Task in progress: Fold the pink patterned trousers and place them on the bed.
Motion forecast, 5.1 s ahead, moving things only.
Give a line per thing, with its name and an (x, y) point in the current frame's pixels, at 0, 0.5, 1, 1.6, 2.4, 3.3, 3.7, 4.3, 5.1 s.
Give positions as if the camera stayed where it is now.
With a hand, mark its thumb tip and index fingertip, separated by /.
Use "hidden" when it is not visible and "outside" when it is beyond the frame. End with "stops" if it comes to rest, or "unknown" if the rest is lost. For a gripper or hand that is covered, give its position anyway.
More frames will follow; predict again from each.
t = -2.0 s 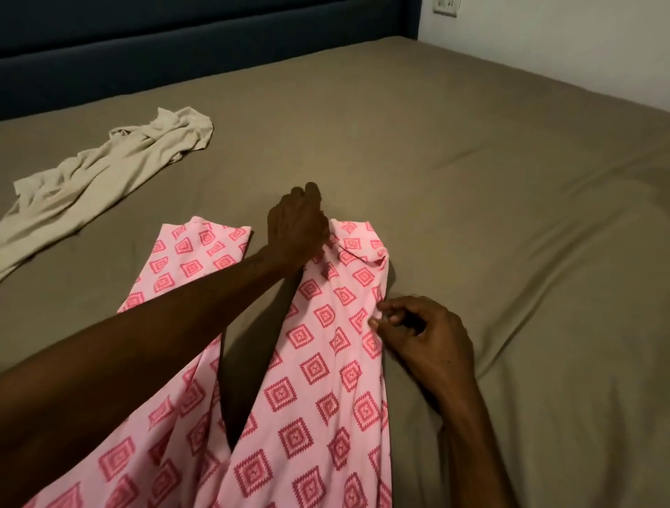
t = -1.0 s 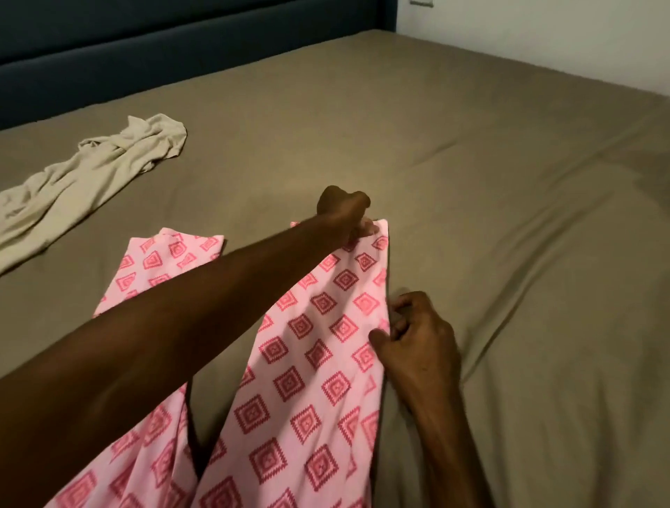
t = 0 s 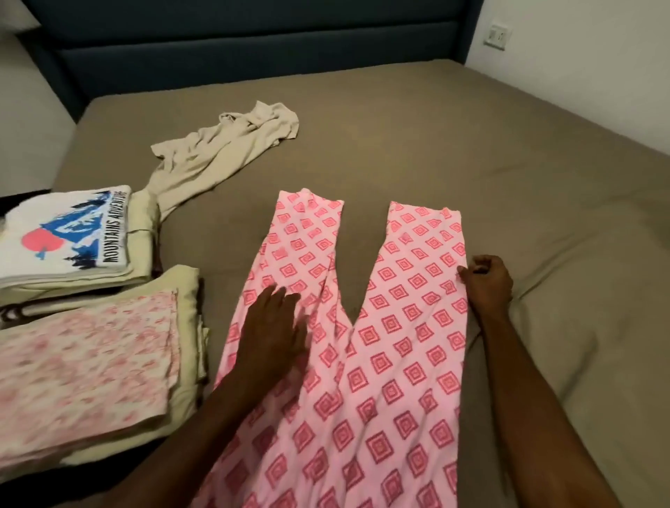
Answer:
pink diamond-patterned trousers: (353, 361) (339, 348) (333, 333) (331, 337) (330, 326) (336, 319) (341, 329) (342, 343) (342, 343)
left hand: (301, 316)/(293, 301) (263, 263)/(245, 265) (282, 201)/(280, 206) (257, 196)/(253, 197) (265, 204)/(264, 209) (262, 199)/(264, 211) (259, 185)/(259, 211) (246, 269)/(233, 266) (237, 281)/(222, 278)
right hand: (458, 273)/(472, 267) (326, 244)/(332, 252) (329, 222)/(338, 224) (323, 222)/(338, 224) (316, 204)/(311, 202) (328, 195)/(330, 201) (327, 205)/(334, 193) (287, 293)/(307, 276) (283, 297)/(305, 279)

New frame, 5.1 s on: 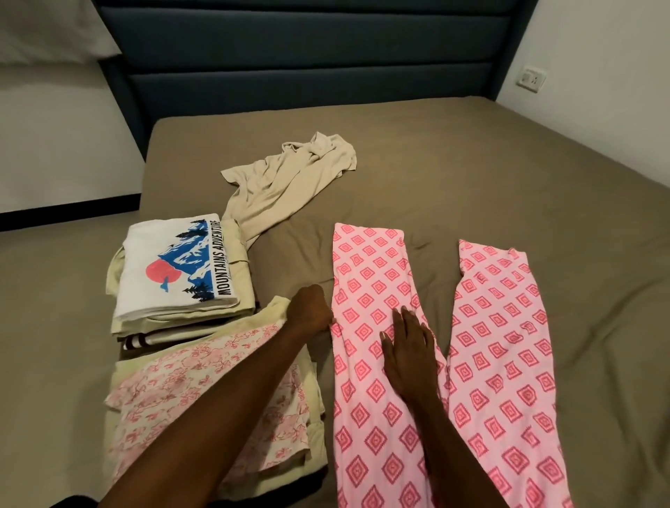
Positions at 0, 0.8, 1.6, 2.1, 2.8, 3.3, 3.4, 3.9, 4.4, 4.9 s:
pink diamond-patterned trousers: (448, 382) (452, 394) (447, 416) (450, 404) (506, 416) (511, 430) (514, 433) (507, 444) (505, 466) (494, 433)
left hand: (339, 315)/(323, 311) (365, 486)/(347, 455) outside outside outside outside outside outside outside (439, 361)/(424, 361)
right hand: (386, 334)/(398, 315) (384, 328)/(398, 309) (330, 329)/(342, 324) (352, 313)/(350, 313) (561, 369)/(559, 364) (565, 397)/(572, 402) (579, 442)/(585, 457) outside outside (515, 372)/(522, 359)

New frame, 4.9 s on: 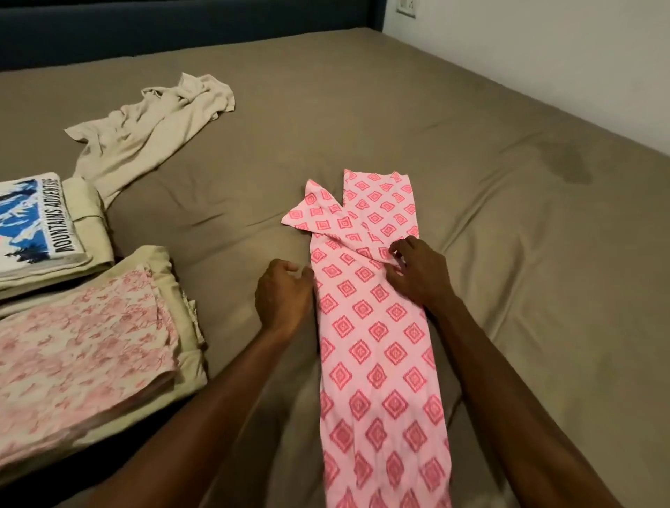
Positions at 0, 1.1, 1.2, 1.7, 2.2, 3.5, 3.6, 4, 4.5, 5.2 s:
pink diamond-patterned trousers: (372, 319) (370, 272) (369, 274) (369, 266) (370, 264) (375, 259) (376, 258) (376, 261) (372, 263) (375, 272)
left hand: (308, 266)/(298, 271) (395, 171)/(395, 167) (401, 170)/(399, 166) (369, 161)/(356, 158) (375, 170)/(367, 171) (410, 174)/(400, 169) (412, 175)/(401, 170) (404, 167)/(383, 168) (365, 177)/(356, 175) (357, 209)/(336, 193)
right hand: (387, 264)/(394, 252) (412, 241)/(416, 248) (413, 243)/(419, 249) (411, 244)/(420, 251) (410, 240)/(416, 246) (420, 236)/(416, 246) (423, 235)/(417, 245) (424, 233)/(420, 246) (420, 236)/(419, 248) (416, 236)/(423, 249)

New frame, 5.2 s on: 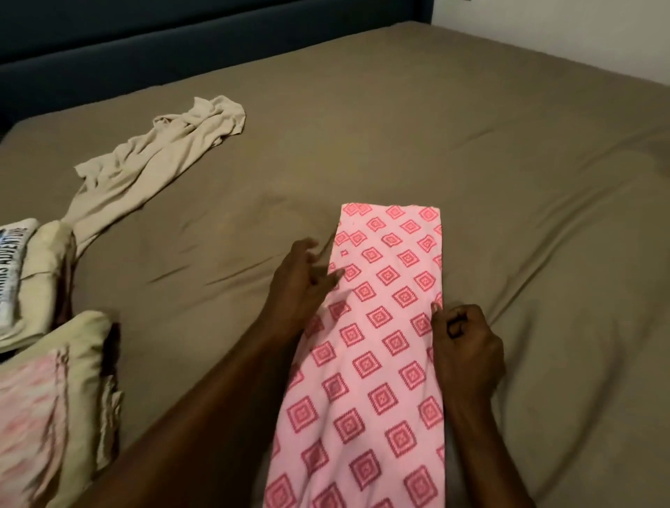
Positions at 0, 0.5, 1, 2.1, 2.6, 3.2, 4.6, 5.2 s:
pink diamond-patterned trousers: (368, 361) (358, 429) (341, 453) (355, 378) (355, 348) (293, 447) outside outside
left hand: (344, 268)/(320, 243) (290, 422)/(277, 384) (252, 417)/(243, 400) (318, 334)/(320, 340) (278, 470)/(284, 386) outside outside outside
right hand: (437, 306)/(447, 325) (420, 334)/(447, 319) outside/(418, 442) (432, 365)/(420, 387) (418, 393)/(413, 389) outside outside outside

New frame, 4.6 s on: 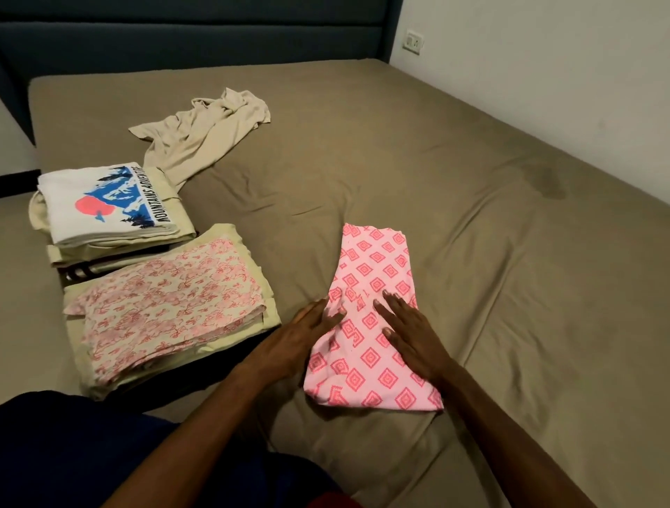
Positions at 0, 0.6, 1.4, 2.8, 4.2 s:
pink diamond-patterned trousers: (368, 319) (375, 319) (374, 253) (368, 298) (368, 298)
left hand: (325, 351)/(342, 309) (343, 362)/(354, 321) (351, 249)/(352, 250) (331, 335)/(325, 331) (324, 334)/(317, 337)
right hand: (385, 327)/(377, 301) (413, 357)/(403, 329) (410, 265)/(403, 265) (408, 347)/(414, 331) (404, 349)/(415, 333)

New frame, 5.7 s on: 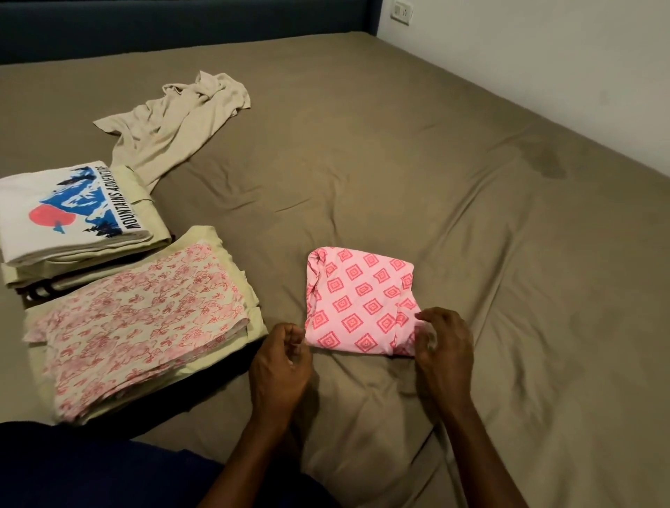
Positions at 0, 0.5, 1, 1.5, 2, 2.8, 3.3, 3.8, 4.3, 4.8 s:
pink diamond-patterned trousers: (361, 302) (357, 303) (365, 301) (360, 301) (361, 300) (359, 302) (362, 300) (359, 299) (343, 293) (144, 315)
left hand: (306, 341)/(301, 338) (298, 325)/(297, 335) (349, 284)/(339, 269) (340, 273)/(342, 255) (360, 289)/(357, 263) (363, 302)/(351, 267) (351, 283)/(331, 253) (333, 283)/(304, 277) (304, 263)/(305, 269) (83, 304)/(45, 313)
right hand: (422, 330)/(418, 319) (409, 325)/(403, 314) (391, 271)/(395, 258) (386, 298)/(400, 275) (400, 309)/(406, 285) (425, 320)/(427, 305) (393, 264)/(411, 246) (394, 286)/(411, 279) (372, 270)/(372, 257) (188, 270)/(193, 245)

